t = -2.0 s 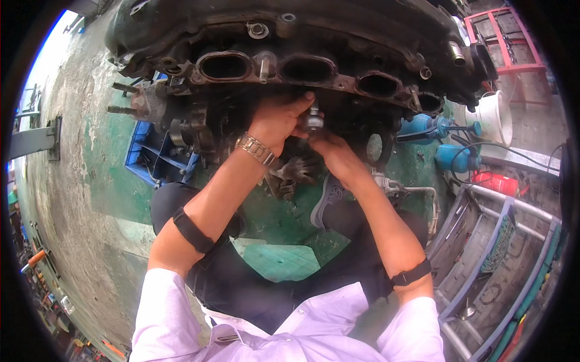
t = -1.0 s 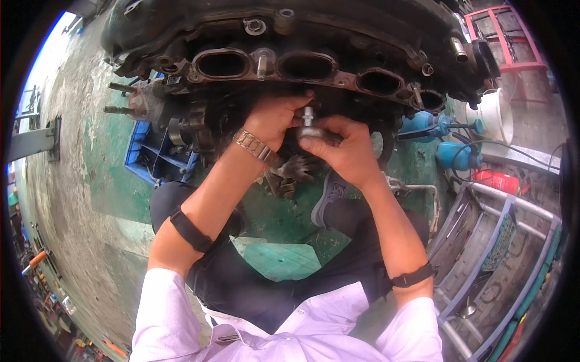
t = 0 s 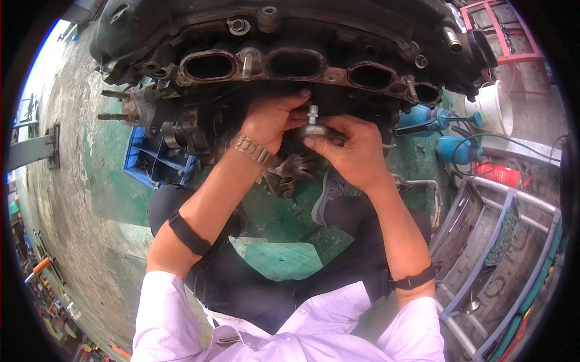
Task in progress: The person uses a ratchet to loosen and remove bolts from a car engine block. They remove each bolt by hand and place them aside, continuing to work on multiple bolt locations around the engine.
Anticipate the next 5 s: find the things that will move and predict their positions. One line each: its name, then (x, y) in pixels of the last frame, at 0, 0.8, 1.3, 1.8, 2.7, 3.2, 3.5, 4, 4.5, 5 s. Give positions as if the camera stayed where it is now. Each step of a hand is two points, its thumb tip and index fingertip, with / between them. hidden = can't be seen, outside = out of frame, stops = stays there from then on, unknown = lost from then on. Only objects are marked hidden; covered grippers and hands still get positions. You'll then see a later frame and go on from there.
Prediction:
chrome ratchet wrench with socket: (320, 131) (320, 132) (319, 134) (316, 125) (317, 116) (315, 119) (306, 119) (312, 118) (318, 118) (310, 120)
left hand: (304, 95)/(308, 94) (302, 98)/(308, 100) (302, 96)/(304, 93) (294, 102)/(300, 99) (300, 101)/(308, 99) (302, 102)/(306, 97) (304, 105)/(302, 103) (303, 100)/(304, 96) (300, 96)/(301, 96) (304, 95)/(303, 93)
right hand: (311, 144)/(321, 128) (313, 144)/(323, 130) (311, 144)/(318, 131) (310, 135)/(319, 118) (319, 126)/(324, 106) (326, 132)/(332, 125) (290, 129)/(290, 127) (315, 131)/(318, 125) (334, 127)/(336, 109) (320, 132)/(322, 122)

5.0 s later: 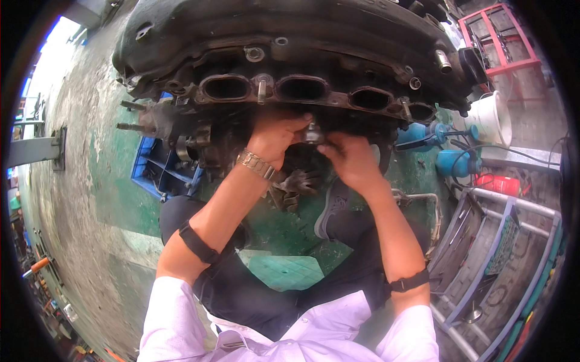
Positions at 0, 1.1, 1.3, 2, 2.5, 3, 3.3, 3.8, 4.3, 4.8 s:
chrome ratchet wrench with socket: (314, 138) (325, 137) (321, 139) (322, 139) (322, 139) (320, 138) (324, 138) (327, 139) (316, 139) (317, 138)
right hand: (324, 149)/(326, 140) (342, 147)/(349, 130) (334, 146)/(341, 136) (326, 152)/(329, 137) (330, 152)/(336, 140) (327, 152)/(334, 141) (333, 149)/(342, 138) (334, 151)/(345, 140) (304, 156)/(310, 144) (304, 152)/(309, 143)

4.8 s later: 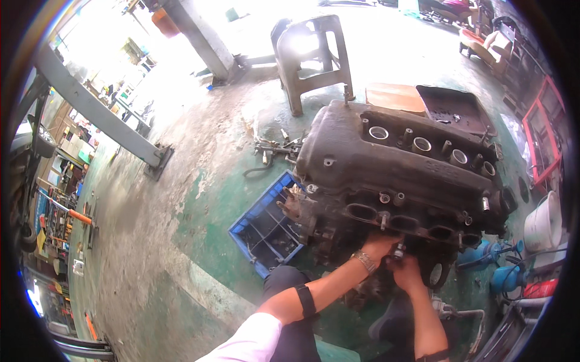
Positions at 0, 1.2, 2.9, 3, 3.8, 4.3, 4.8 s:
right hand: (387, 262)/(392, 256) (399, 263)/(409, 258) (401, 263)/(407, 257) (401, 263)/(407, 258) (417, 262)/(425, 260) (406, 263)/(412, 264) (387, 262)/(389, 258)

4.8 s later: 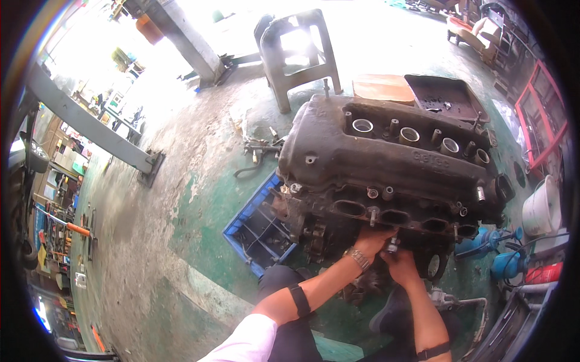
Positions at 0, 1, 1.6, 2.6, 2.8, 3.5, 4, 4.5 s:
right hand: (383, 256)/(384, 251) (385, 258)/(388, 254) (405, 258)/(412, 252) (401, 257)/(402, 256) (400, 258)/(402, 253) (397, 258)/(404, 252) (409, 258)/(415, 251) (417, 254)/(422, 249)

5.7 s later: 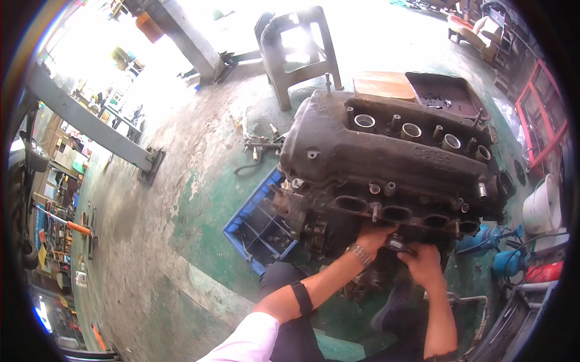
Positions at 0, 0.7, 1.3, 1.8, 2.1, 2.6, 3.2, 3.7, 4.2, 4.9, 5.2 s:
chrome ratchet wrench with socket: (400, 246) (394, 245) (402, 245) (397, 246) (399, 246) (404, 247) (400, 245) (400, 246) (394, 249) (390, 265) (391, 265)
left hand: (397, 222)/(395, 219) (396, 224)/(394, 222) (396, 225)/(394, 221) (396, 224)/(395, 220) (396, 226)/(394, 223) (395, 226)/(395, 225) (393, 227)/(391, 223) (386, 232)/(393, 221) (389, 229)/(391, 223) (387, 227)/(395, 233) (390, 226)/(389, 228)
right hand: (403, 255)/(407, 248) (386, 251)/(389, 247) (409, 253)/(416, 245) (397, 253)/(403, 249) (400, 253)/(406, 247) (413, 254)/(419, 247) (408, 253)/(415, 249) (410, 255)/(415, 251) (398, 255)/(402, 251) (402, 271)/(402, 265) (403, 272)/(404, 266)

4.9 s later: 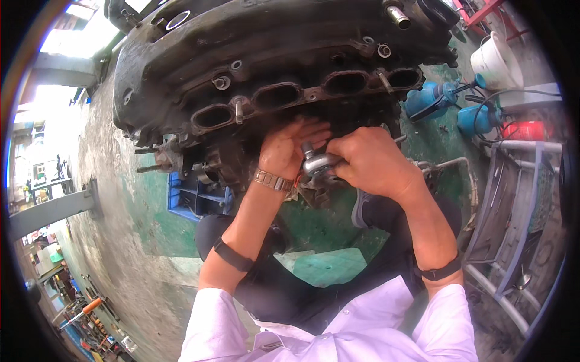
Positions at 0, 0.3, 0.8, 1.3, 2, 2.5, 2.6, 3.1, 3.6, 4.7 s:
chrome ratchet wrench with socket: (321, 163) (322, 163) (324, 160) (324, 158) (325, 156) (327, 154) stops
left hand: (300, 119)/(315, 121) (303, 117)/(305, 120) (302, 113)/(311, 117) (302, 113)/(308, 118) (297, 113)/(306, 117) (297, 113)/(304, 116) (297, 112)/(304, 115) (292, 120)/(300, 117) (291, 123)/(301, 117) (288, 116)/(296, 113)
right hand: (340, 165)/(337, 157) (341, 166)/(340, 158) (341, 165)/(341, 156) (343, 162)/(341, 154) (342, 162)/(344, 151) (345, 161)/(346, 150) stops

